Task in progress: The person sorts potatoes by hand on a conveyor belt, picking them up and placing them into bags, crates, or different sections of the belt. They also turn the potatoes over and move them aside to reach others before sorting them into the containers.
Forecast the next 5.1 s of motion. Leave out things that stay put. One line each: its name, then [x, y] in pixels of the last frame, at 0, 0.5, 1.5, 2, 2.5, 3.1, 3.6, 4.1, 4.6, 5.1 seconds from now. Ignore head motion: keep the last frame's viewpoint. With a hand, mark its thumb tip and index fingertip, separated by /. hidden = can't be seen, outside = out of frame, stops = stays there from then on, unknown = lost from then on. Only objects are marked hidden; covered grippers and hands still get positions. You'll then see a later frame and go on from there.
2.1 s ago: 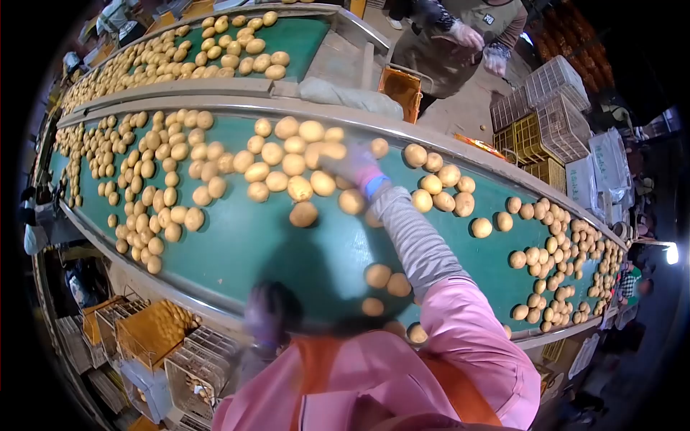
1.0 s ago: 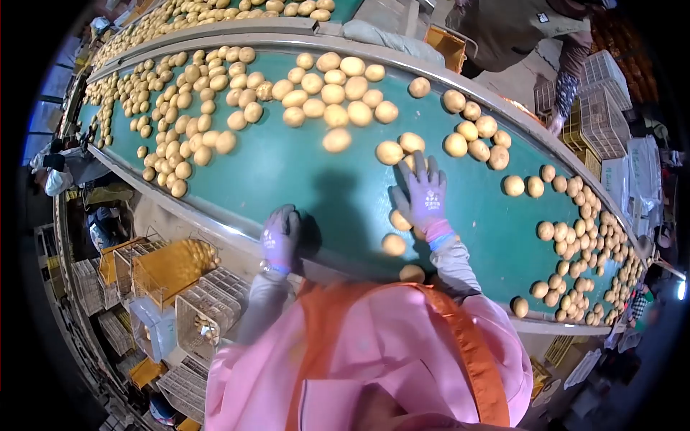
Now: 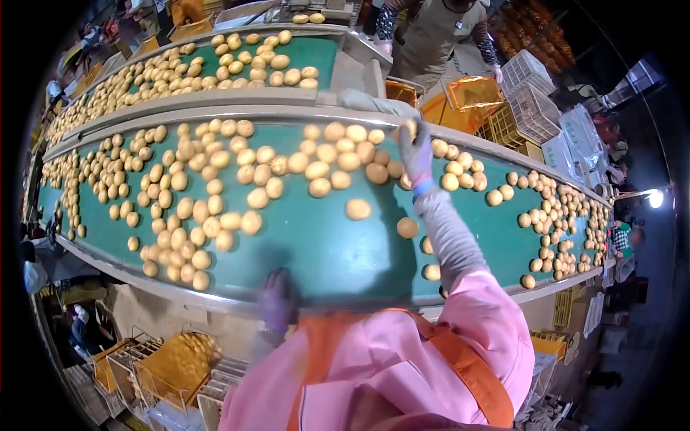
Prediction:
round yellow potato: hidden hidden [370, 152] [363, 149] [395, 154] [404, 182] stops
oval tan potato: hidden hidden hidden hidden hidden [432, 195] [460, 209] [468, 204] [466, 210] [466, 210]
right hand: [403, 126]/[415, 118] [286, 168]/[284, 150] [371, 192]/[373, 170] [359, 159]/[357, 138] [384, 175]/[394, 149] [447, 180]/[436, 180] [474, 202]/[466, 188] [472, 214]/[481, 202] [427, 223]/[437, 205] [392, 234]/[394, 214]

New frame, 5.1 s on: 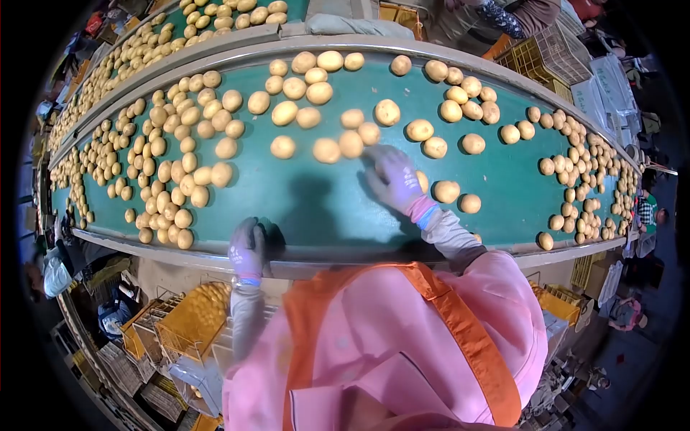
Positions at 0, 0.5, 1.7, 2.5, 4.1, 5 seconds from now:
round tan potato: [282, 147] [282, 147] [282, 147] [261, 174] [204, 306] hidden
left hand: [256, 229]/[254, 221] [257, 228]/[254, 221] [259, 229]/[253, 220] [261, 183]/[250, 166] [202, 310]/[200, 301] [304, 384]/[304, 382]
right hand: [369, 175]/[370, 150] [366, 134]/[364, 110] [356, 150]/[355, 125] [352, 182]/[350, 159] [321, 181]/[314, 155] [303, 212]/[285, 190]

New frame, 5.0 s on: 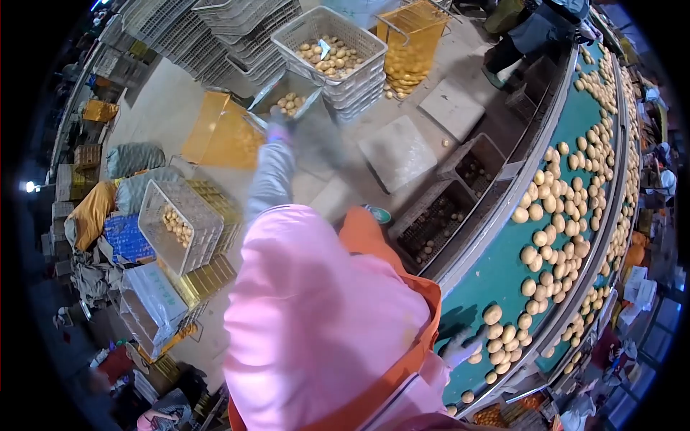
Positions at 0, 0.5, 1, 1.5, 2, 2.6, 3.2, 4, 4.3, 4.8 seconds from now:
left hand: [282, 113]/[283, 113] [482, 172]/[481, 156] [495, 258]/[507, 251] [482, 244]/[495, 236] [281, 173]/[282, 170] [285, 113]/[289, 111] [294, 118]/[292, 112] [304, 120]/[300, 114] [297, 94]/[292, 97] [319, 127]/[315, 127]
right hand: [470, 330]/[487, 327] [463, 339]/[477, 338] [471, 346]/[483, 349] [449, 255]/[480, 249] [455, 254]/[487, 256] [468, 256]/[497, 267] [474, 265]/[502, 265] [473, 270]/[500, 269] stops

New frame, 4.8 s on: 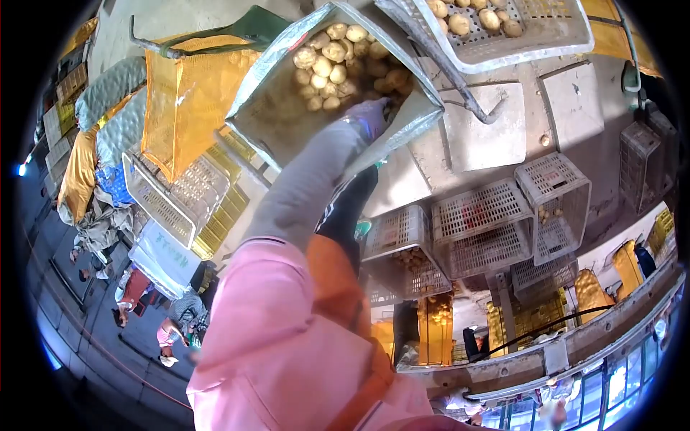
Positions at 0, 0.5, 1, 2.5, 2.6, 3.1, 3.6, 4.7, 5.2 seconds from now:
oval yellow potato: hidden hidden hidden [433, 408] [426, 407] [427, 389] [424, 404] [421, 405] [423, 395]
scarred yellow potato: hidden hidden hidden [413, 430] [412, 429] [407, 408] [401, 427] [393, 416] hidden
rough blemished potato: hidden hidden hidden [405, 427] [400, 418] [410, 412] [408, 425] [403, 424] [397, 418]
left hand: [391, 108]/[383, 95] [338, 53]/[334, 40] [340, 72]/[330, 61] [412, 430]/outside [408, 426]/outside [399, 407]/[414, 410] [400, 422]/[406, 427] [394, 422]/[397, 424] [403, 420]/[406, 411]
right hand: [470, 388]/[484, 402] [471, 390]/[485, 404] [474, 389]/[488, 403] [405, 430]/[415, 424] [406, 419]/[412, 416] [399, 420]/[408, 410] [400, 426]/outside [395, 417]/[400, 416] [392, 419]/[402, 422]

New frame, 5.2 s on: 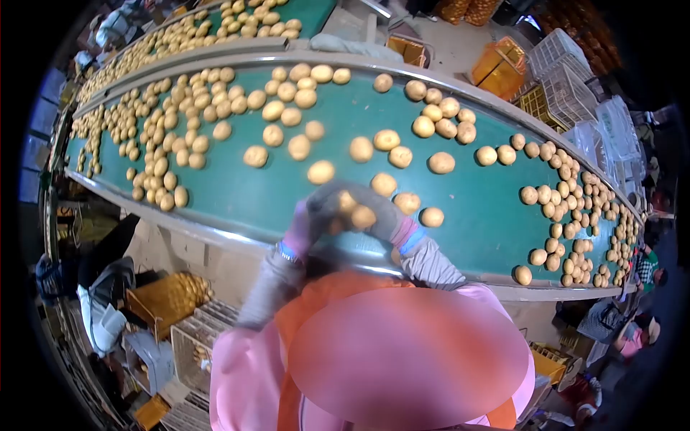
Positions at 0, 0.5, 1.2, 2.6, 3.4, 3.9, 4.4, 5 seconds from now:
oval yellow potato: [320, 172] [320, 172] [320, 172] [320, 172] [277, 177] hidden hidden hidden
rough blemished potato: [346, 201] [422, 37] hidden hidden hidden hidden hidden hidden
brownish potato: [362, 217] [293, 213] hidden hidden hidden hidden hidden hidden
left hand: [330, 198]/[339, 186] [275, 202]/[288, 195] [242, 379]/[240, 372] [246, 135]/[232, 125] [307, 201]/[307, 179] [222, 141]/[217, 135] [269, 111]/[255, 96] [354, 209]/[366, 188]
right hand: [351, 212]/[342, 184] [445, 52]/[432, 57] [350, 127]/[350, 109] [399, 234]/[416, 214] [279, 102]/[281, 76] [322, 191]/[318, 165] [397, 226]/[418, 208] [381, 219]/[396, 197]

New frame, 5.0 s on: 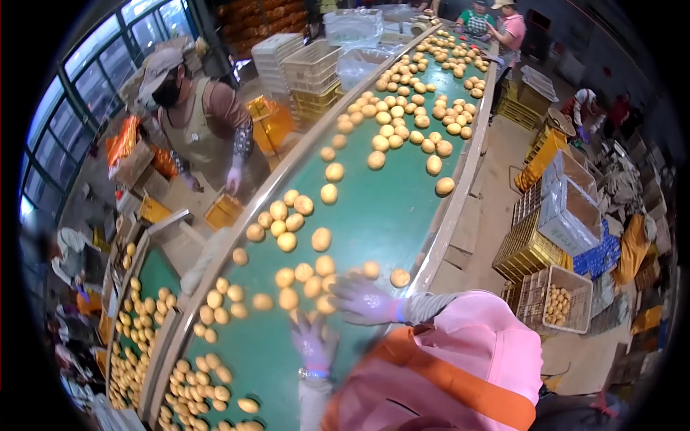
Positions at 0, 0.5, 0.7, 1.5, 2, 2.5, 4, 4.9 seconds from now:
smooth tan potato: hidden hidden hidden [300, 311] [280, 326] [304, 319] hidden hidden
spotted yellow potato: hidden hidden hidden hidden hidden hidden [253, 299] [235, 335]
left hand: [329, 330]/[316, 314] [289, 377]/[280, 373] [256, 417]/[246, 423] [274, 369]/[257, 366] [247, 416]/[239, 422] [190, 397]/[191, 396] [231, 366]/[219, 366] [249, 341]/[231, 335]
right hand: [346, 311]/[331, 294] [314, 319]/[295, 311] [318, 310]/[304, 306] [303, 316]/[287, 309] [269, 318]/[264, 318] [289, 312]/[293, 319] [245, 295]/[241, 295] [236, 327]/[229, 324]

